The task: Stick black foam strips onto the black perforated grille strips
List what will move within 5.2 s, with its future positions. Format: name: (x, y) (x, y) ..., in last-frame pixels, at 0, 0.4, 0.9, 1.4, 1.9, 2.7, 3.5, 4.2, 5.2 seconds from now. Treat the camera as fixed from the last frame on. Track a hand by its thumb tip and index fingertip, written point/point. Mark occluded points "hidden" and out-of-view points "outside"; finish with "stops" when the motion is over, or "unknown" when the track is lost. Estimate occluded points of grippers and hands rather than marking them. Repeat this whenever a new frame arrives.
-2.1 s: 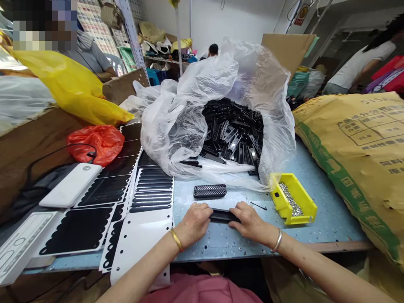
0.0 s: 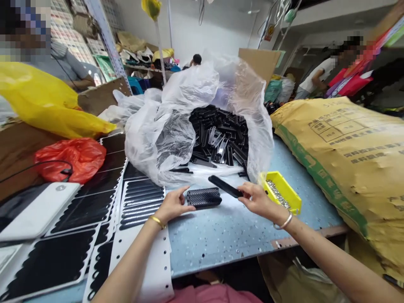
black perforated grille strip: (225, 186) (219, 229) (211, 213) (207, 210) stops
black perforated grille strip: hidden hidden hidden hidden hidden (229, 179) (206, 221) (210, 217) (210, 217)
left hand: (194, 208)/(192, 188) (194, 208)/(193, 191) (193, 211)/(189, 194) (190, 218)/(184, 218) (191, 215)/(189, 193) (198, 205)/(194, 196) (188, 223)/(186, 225) (192, 194)/(195, 188) (192, 197)/(195, 193)
right hand: (241, 199)/(234, 195) (232, 229)/(231, 217) (225, 219)/(223, 212) (224, 212)/(225, 214) (228, 165)/(232, 166) (228, 196)/(233, 197) (221, 221)/(221, 217) (224, 182)/(217, 187) (217, 168)/(216, 167)

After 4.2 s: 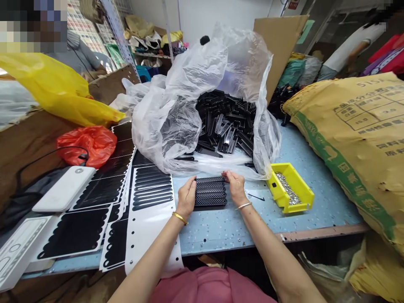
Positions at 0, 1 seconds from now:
right hand: (227, 171)/(221, 176) (222, 157)/(222, 157)

